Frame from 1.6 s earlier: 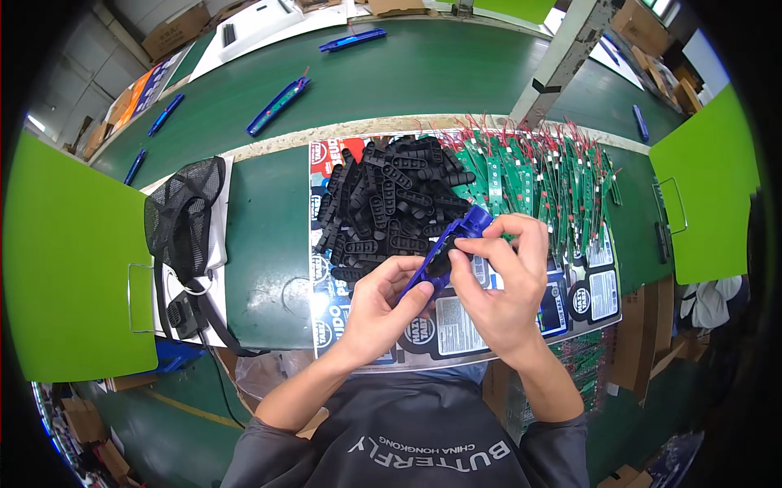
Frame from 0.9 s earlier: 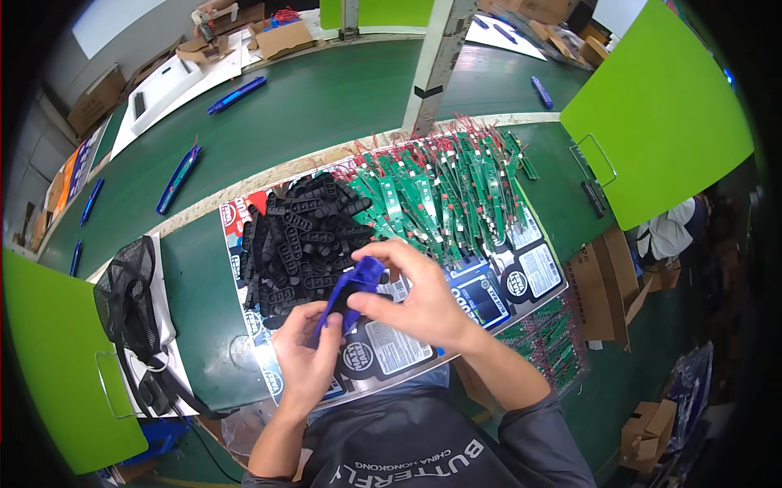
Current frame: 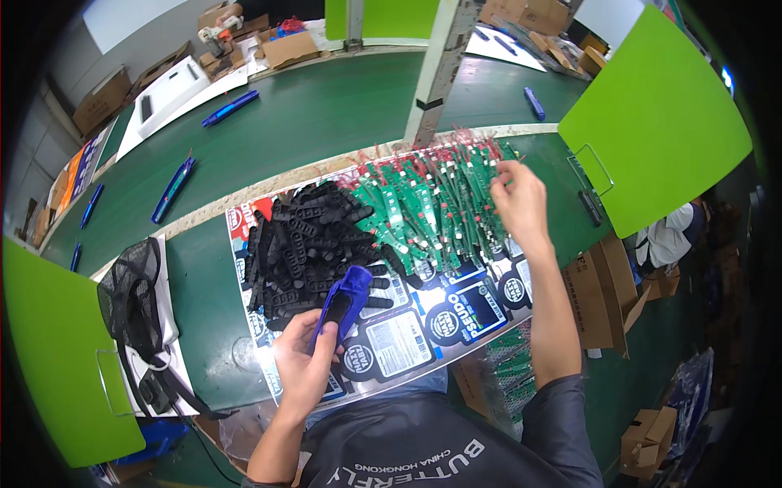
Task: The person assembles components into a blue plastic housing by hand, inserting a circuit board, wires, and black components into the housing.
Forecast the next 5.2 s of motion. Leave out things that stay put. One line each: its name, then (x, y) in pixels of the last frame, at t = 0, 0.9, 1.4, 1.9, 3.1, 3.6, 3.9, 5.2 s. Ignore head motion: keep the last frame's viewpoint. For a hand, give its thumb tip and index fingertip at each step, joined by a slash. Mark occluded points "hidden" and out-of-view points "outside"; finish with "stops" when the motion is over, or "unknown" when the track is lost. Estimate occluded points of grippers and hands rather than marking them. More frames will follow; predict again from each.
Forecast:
blue plastic housing: (341, 307) (308, 287) (312, 288) (319, 290) (342, 286) (313, 277) (246, 254) (323, 122)
black rubber button strip: (337, 310) (326, 276) (330, 276) (336, 277) hidden hidden hidden hidden
green circuit board with red wires: (501, 195) (318, 306) (313, 309) (317, 310) (340, 291) (311, 279) (243, 251) (324, 122)
black rubber button strip: hidden hidden hidden hidden hidden hidden (372, 297) (341, 310)
left hand: (331, 324)/(330, 313) (303, 298)/(322, 277) (307, 299)/(327, 278) (313, 300)/(330, 278) (348, 311)/(349, 286) (315, 303)/(311, 277) (249, 271)/(245, 247) (309, 135)/(307, 131)
right hand: (496, 181)/(500, 167) (351, 287)/(349, 255) (348, 287)/(343, 260) (352, 287)/(345, 260) (354, 283)/(373, 235) (366, 268)/(377, 233) (377, 308)/(372, 289) (360, 311)/(352, 298)

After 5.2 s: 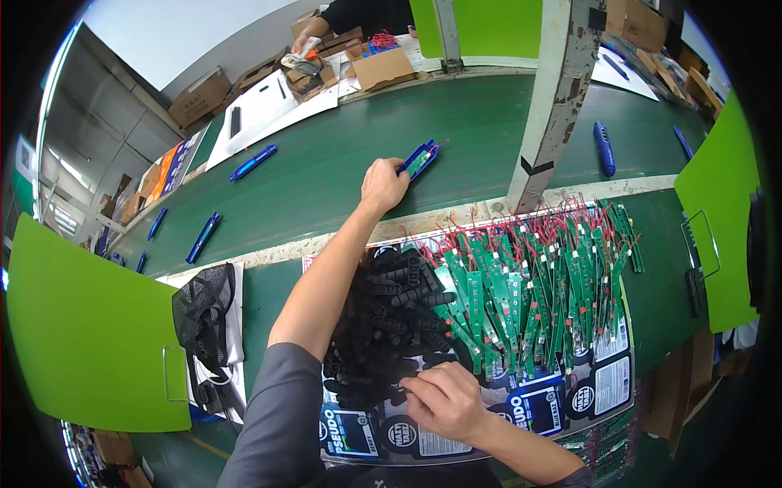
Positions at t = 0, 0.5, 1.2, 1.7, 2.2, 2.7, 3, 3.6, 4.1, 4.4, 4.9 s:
blue plastic housing: (417, 162) (330, 194) stops
green circuit board with red wires: (418, 162) (331, 194) stops
blue plastic housing: (604, 148) (604, 148) (604, 148) (604, 148) (604, 148) (604, 148) (604, 148) (604, 148) (604, 148) (604, 148) (544, 149)
left hand: (403, 174)/(401, 166) (332, 276)/(328, 252) (392, 380)/(345, 316) (393, 397)/(362, 334) (410, 400)/(396, 341) (414, 345)/(397, 285) (422, 271)/(408, 237) (403, 272)/(397, 241) (434, 200)/(434, 188) (496, 154)/(494, 149) (541, 163)/(518, 130)
right hand: (416, 393)/(409, 384) (417, 380)/(414, 375) (460, 353)/(454, 339) (440, 370)/(430, 359) (445, 371)/(436, 359) (440, 372)/(435, 361) (444, 373)/(438, 363) (435, 376)/(430, 366) (420, 381)/(417, 371) (414, 386)/(413, 373) (401, 401)/(402, 382)

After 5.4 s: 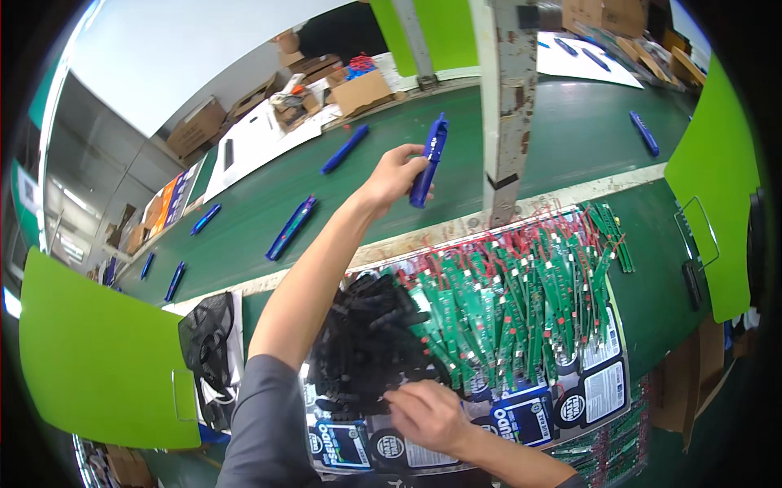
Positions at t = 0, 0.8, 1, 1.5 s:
blue plastic housing: (429, 160) (338, 381) (365, 393) (375, 412)
black rubber button strip: (384, 404) (401, 389) (375, 401) hidden
left hand: (426, 163)/(430, 155) (350, 396)/(356, 378) (371, 409)/(376, 389) (380, 413)/(380, 399)
right hand: (396, 406)/(391, 395) (422, 393)/(419, 380) (393, 399)/(388, 391) (392, 404)/(412, 377)

